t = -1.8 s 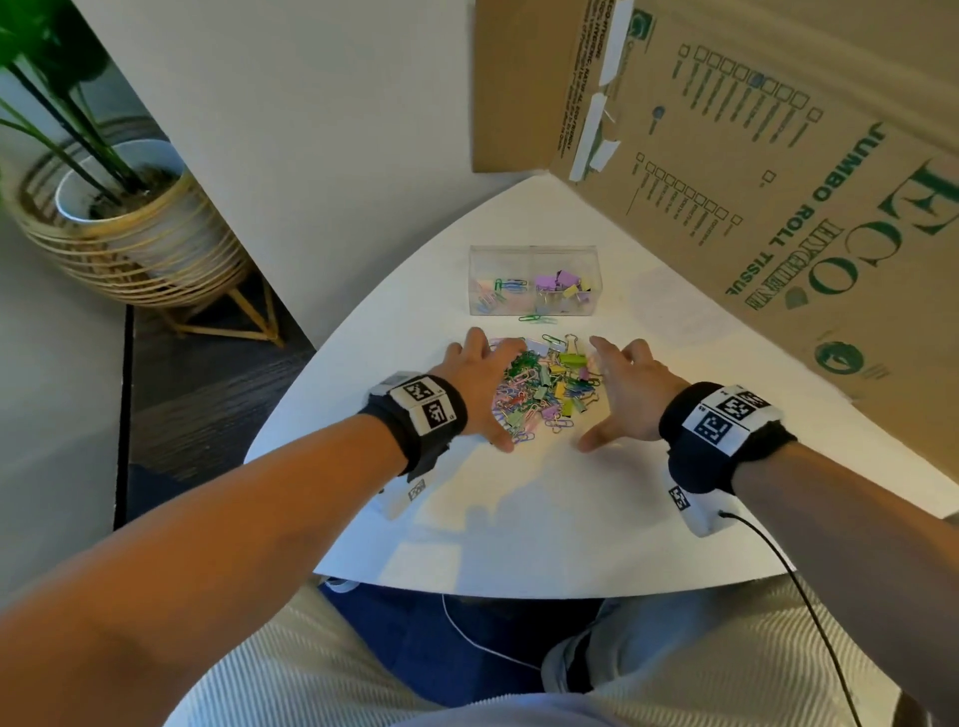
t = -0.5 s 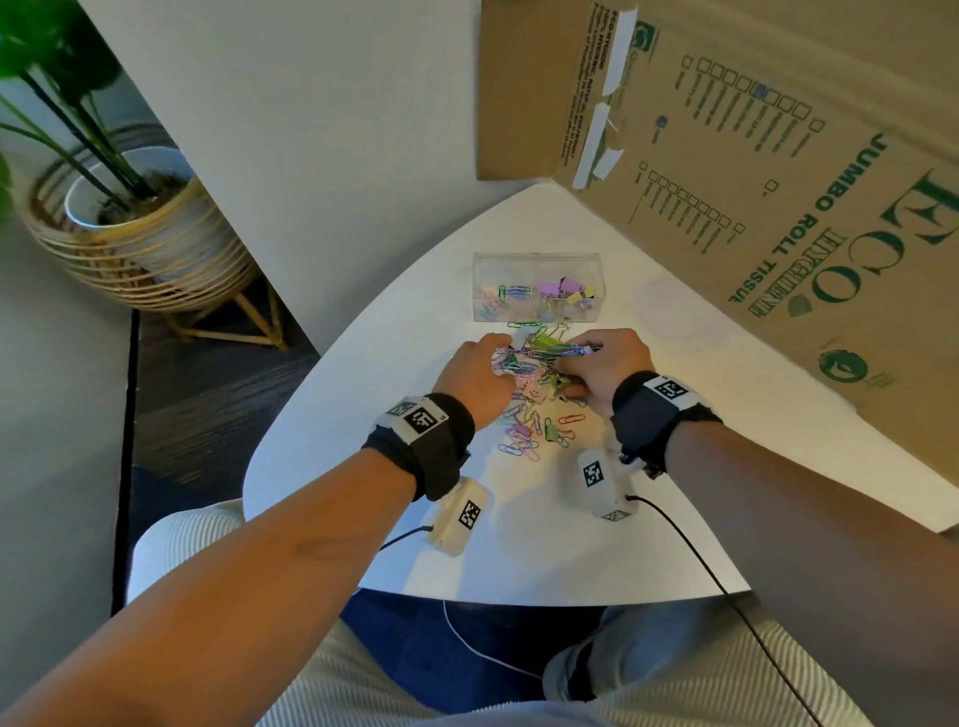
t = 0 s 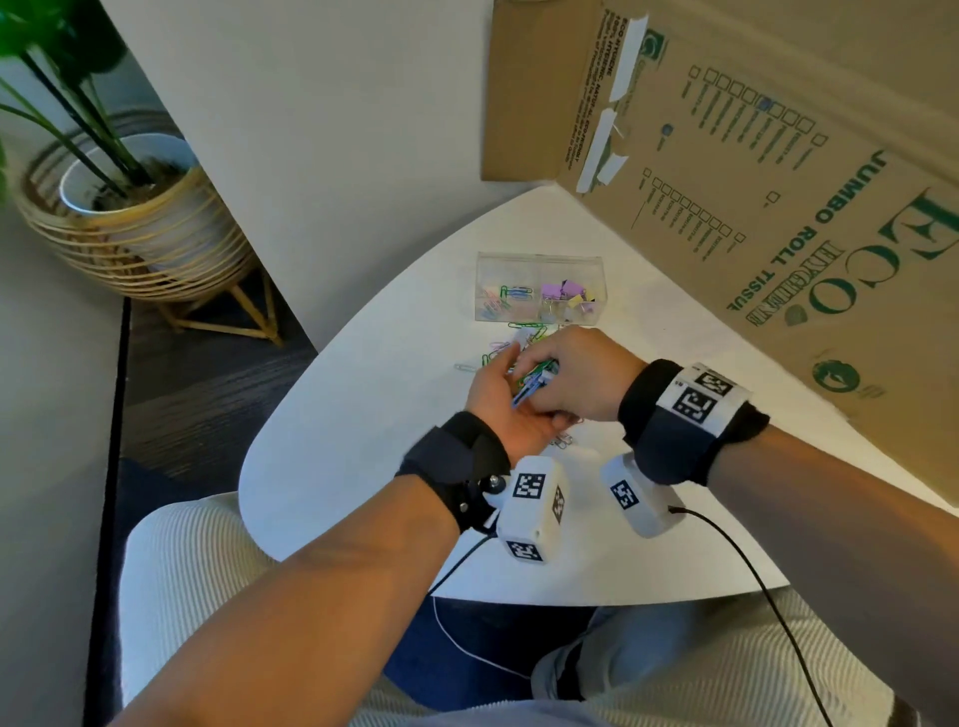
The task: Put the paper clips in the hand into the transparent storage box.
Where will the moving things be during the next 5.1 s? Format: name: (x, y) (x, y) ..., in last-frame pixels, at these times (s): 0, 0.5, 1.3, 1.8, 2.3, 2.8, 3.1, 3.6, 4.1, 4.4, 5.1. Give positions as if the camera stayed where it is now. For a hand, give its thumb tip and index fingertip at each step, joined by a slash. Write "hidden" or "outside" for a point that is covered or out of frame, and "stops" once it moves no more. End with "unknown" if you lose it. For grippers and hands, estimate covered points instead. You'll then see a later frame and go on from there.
bunch of colourful paper clips: (532, 382) (508, 379) (454, 383) (458, 395) (474, 398) (477, 403) (478, 398) (484, 403) (483, 394) (487, 399) (486, 406)
mint green binder clip: hidden hidden hidden hidden hidden (493, 391) (500, 367) (586, 263) hidden hidden hidden
left hand: (527, 350)/(565, 353) (500, 346)/(539, 337) (436, 355)/(474, 339) (440, 364)/(479, 351) (459, 362)/(497, 353) (466, 366)/(502, 356) (469, 363)/(509, 353) (476, 367)/(513, 358) (471, 360)/(508, 345) (476, 363)/(512, 349) (473, 372)/(510, 357)
right hand: (526, 402)/(512, 384) (514, 383)/(500, 321) (536, 427)/(533, 416) (536, 430)/(533, 426) (568, 284)/(579, 260) (493, 401)/(477, 374) (494, 380)/(482, 362) (580, 268)/(586, 245) (506, 382)/(498, 366) (517, 386)/(526, 384) (520, 396)/(519, 395)

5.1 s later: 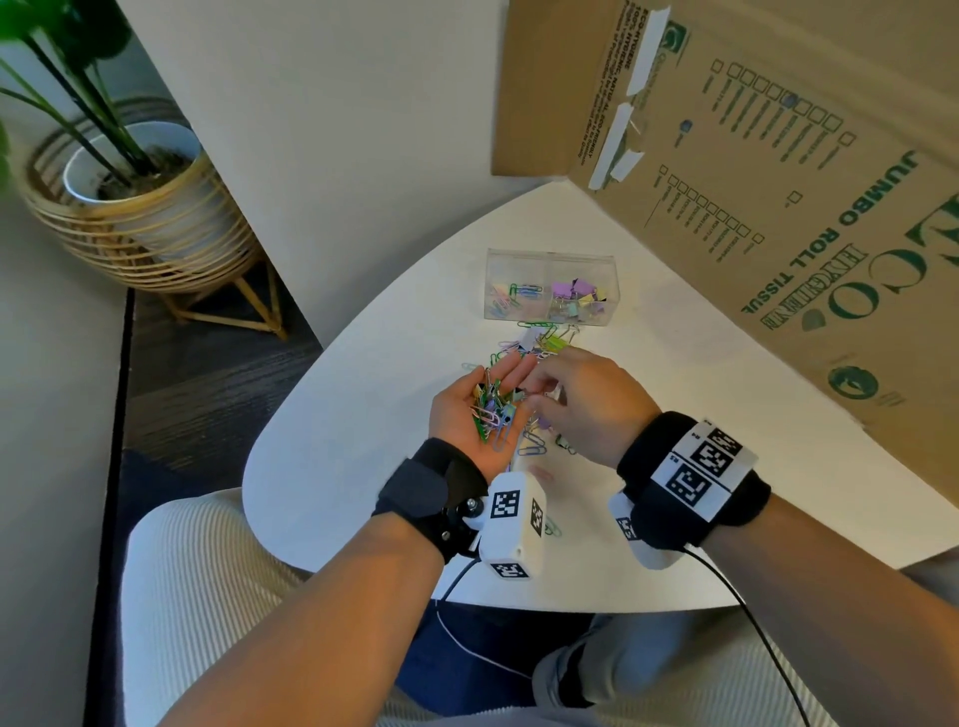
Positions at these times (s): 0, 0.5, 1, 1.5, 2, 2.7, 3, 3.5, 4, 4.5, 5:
small lavender binder clip: hidden hidden hidden hidden hidden hidden (499, 363) (581, 256) hidden hidden hidden
left hand: (482, 372)/(521, 358) (489, 370)/(531, 361) (494, 370)/(531, 359) (490, 371)/(527, 356) (494, 370)/(534, 361) (501, 370)/(528, 361) (489, 365)/(527, 360) (502, 377)/(544, 376) (495, 376)/(524, 363) (487, 365)/(529, 362) (496, 371)/(540, 370)
right hand: (531, 398)/(529, 397) (588, 281)/(591, 270) (529, 424)/(512, 403) (528, 380)/(537, 406) (575, 296)/(577, 293) (508, 382)/(486, 379) (518, 354)/(503, 355) (593, 269)/(588, 262) (501, 392)/(474, 393) (532, 333)/(516, 323) (616, 266)/(609, 269)

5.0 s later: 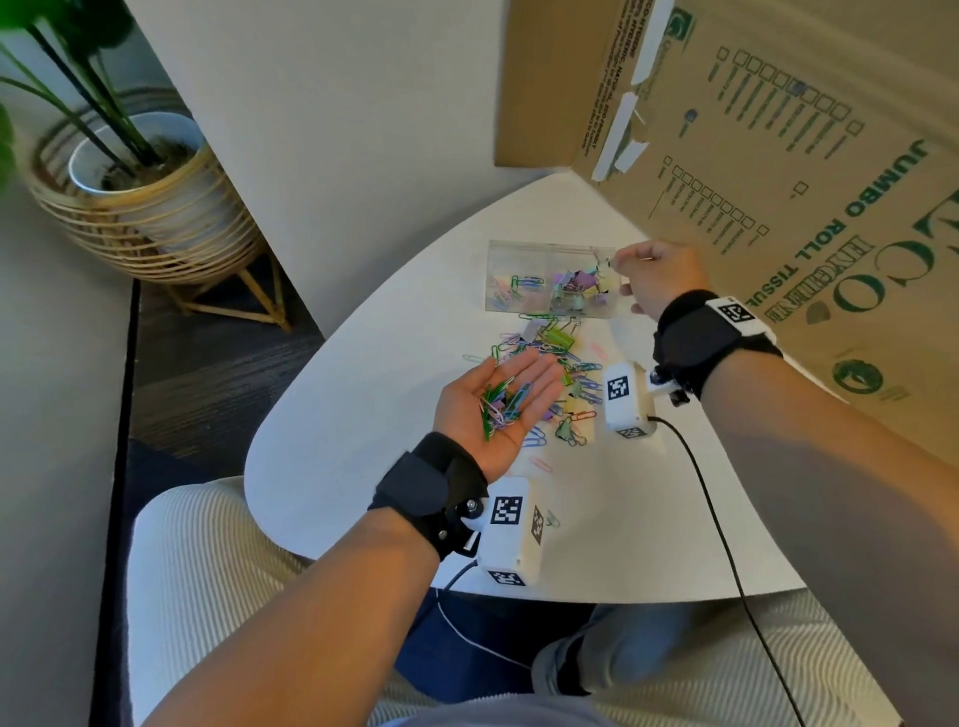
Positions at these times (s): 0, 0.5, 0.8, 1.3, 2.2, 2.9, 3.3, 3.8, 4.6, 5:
bunch of colourful paper clips: (502, 405) (502, 405) (495, 417) (500, 402) (493, 405) (498, 400) (488, 397) (479, 401) (483, 402) (492, 395)
blue paper clips: hidden hidden hidden hidden hidden (511, 369) (514, 341) (528, 284) (519, 287) (519, 287)
green and pink paper clips: hidden hidden hidden hidden hidden hidden hidden (484, 392) (484, 396) (494, 372)
left hand: (496, 362)/(540, 361) (497, 360)/(534, 358) (492, 364)/(529, 362) (493, 359)/(528, 354) (485, 360)/(527, 348) (488, 359)/(531, 354) (480, 361)/(522, 354) (473, 366)/(518, 357) (478, 361)/(518, 352) (477, 356)/(521, 348)
right hand: (617, 258)/(611, 261) (516, 384)/(504, 377) (495, 406)/(483, 403) (514, 349)/(508, 342) (526, 411)/(486, 384) (519, 378)/(503, 367) (522, 352)/(515, 339) (524, 266)/(529, 253) (489, 407)/(475, 398) (505, 383)/(492, 368)

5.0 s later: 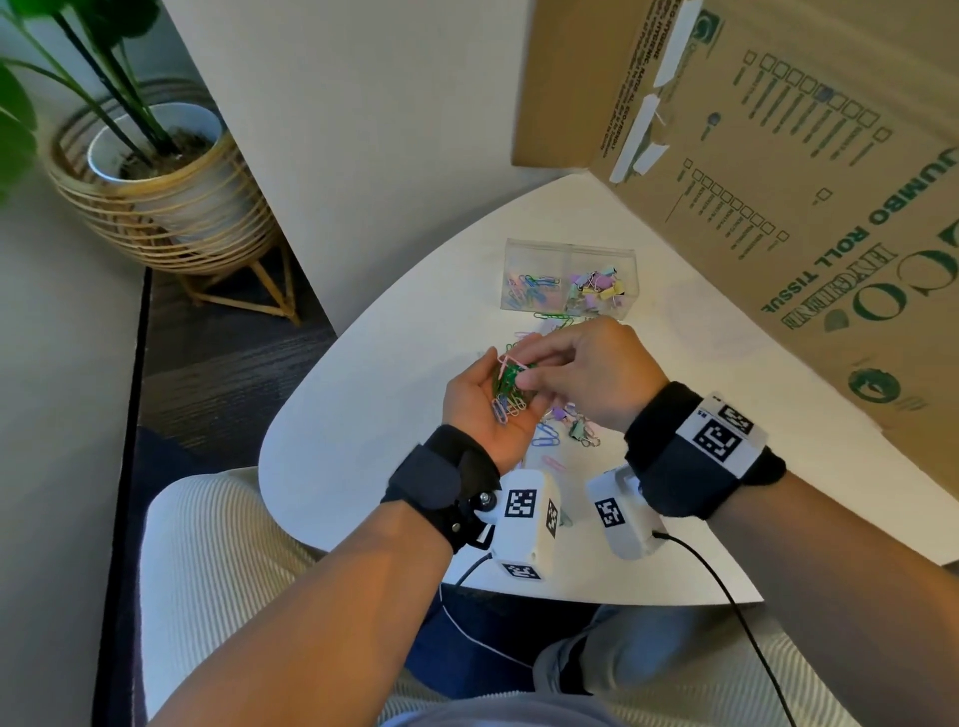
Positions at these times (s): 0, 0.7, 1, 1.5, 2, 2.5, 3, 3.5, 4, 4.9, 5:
bunch of colourful paper clips: (508, 393) (507, 393) (497, 399) (485, 395) (494, 398) (494, 391) (474, 398) (468, 374) (485, 365) (476, 384) (478, 387)
green and pink paper clips: (512, 370) (525, 361) (541, 271) (530, 279) stops
left hand: (494, 354)/(537, 347) (494, 357)/(536, 349) (487, 364)/(531, 358) (475, 359)/(516, 353) (486, 358)/(531, 346) (483, 352)/(530, 341) (474, 360)/(513, 351) (467, 339)/(504, 326) (475, 337)/(517, 321) (472, 352)/(508, 343) (473, 353)/(508, 345)
right hand: (523, 381)/(511, 366) (537, 368)/(522, 355) (548, 282)/(548, 264) (538, 259)/(530, 263) (500, 409)/(511, 405) (518, 373)/(508, 363) (541, 245)/(539, 235) (471, 391)/(481, 385) (494, 374)/(488, 366) (516, 266)/(515, 261) (496, 311)/(485, 305)

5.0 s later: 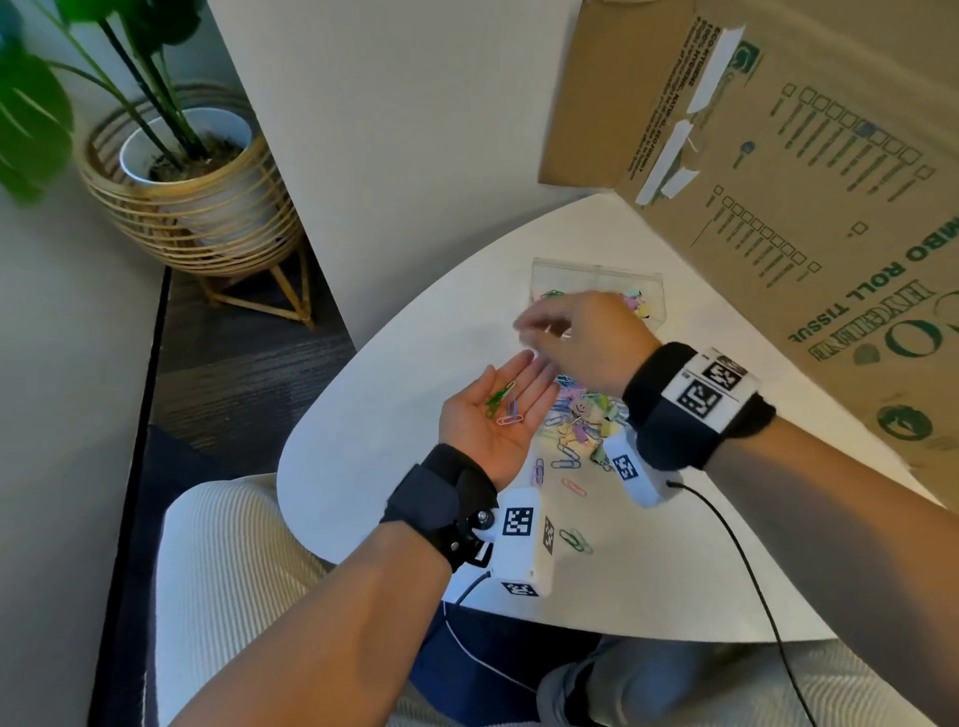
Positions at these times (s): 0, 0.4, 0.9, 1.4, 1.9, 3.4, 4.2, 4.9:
bunch of colourful paper clips: (502, 406) (521, 407) (534, 422) (531, 433) (550, 360) hidden hidden hidden
left hand: (498, 372)/(534, 365) (504, 377)/(552, 376) (513, 387)/(562, 390) (517, 380)/(564, 383) (512, 374)/(550, 373) (551, 456)/(559, 439) (553, 381)/(547, 345) (570, 441)/(553, 348)
right hand: (526, 332)/(514, 325) (528, 416)/(506, 401) (553, 423)/(540, 425) (553, 427)/(532, 444) (549, 371)/(541, 355) (591, 464)/(595, 474) (567, 375)/(574, 373) (605, 428)/(624, 360)

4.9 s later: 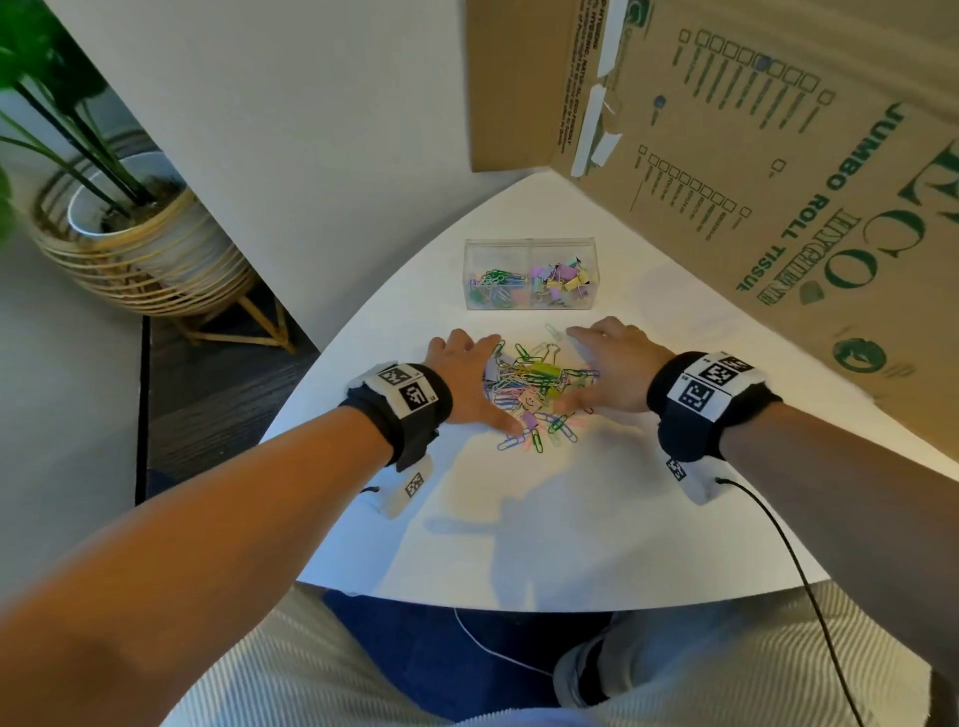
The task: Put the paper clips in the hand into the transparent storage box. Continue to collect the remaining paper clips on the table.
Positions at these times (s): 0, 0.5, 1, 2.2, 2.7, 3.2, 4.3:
pile of colourful paper clips: (535, 391) (544, 393) (521, 374) (481, 387) (460, 386) (474, 395) (467, 398)
large light blue binder clip: hidden hidden hidden hidden hidden (502, 365) (581, 233)
left hand: (521, 426)/(497, 335) (489, 425)/(479, 362) (514, 387)/(526, 373) (504, 348)/(531, 347) (479, 325)/(519, 310) (489, 348)/(521, 343) (477, 366)/(515, 361)
right hand: (554, 408)/(572, 336) (570, 447)/(598, 349) (523, 417)/(516, 361) (493, 392)/(481, 378) (479, 386)/(456, 335) (518, 362)/(482, 356) (584, 245)/(576, 243)

